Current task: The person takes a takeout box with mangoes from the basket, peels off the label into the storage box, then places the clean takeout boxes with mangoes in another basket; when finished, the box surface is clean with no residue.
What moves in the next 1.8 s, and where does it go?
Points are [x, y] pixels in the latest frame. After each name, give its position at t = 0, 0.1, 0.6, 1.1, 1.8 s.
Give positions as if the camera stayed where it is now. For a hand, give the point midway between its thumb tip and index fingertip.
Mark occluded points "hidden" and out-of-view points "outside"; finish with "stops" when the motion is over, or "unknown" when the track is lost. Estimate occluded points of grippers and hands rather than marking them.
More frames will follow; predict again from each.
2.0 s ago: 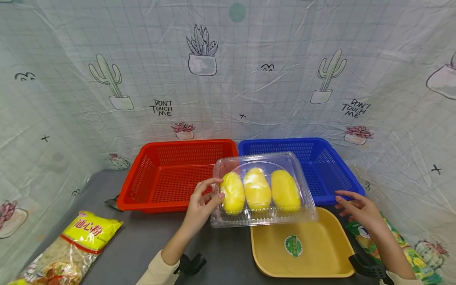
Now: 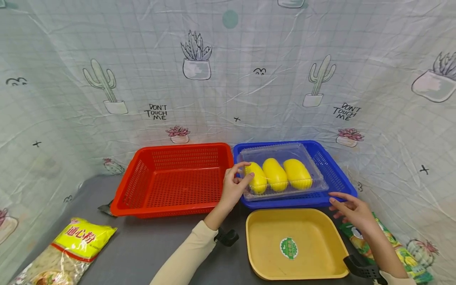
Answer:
left hand: [251, 169] [252, 169] [262, 170] [263, 170] [267, 175]

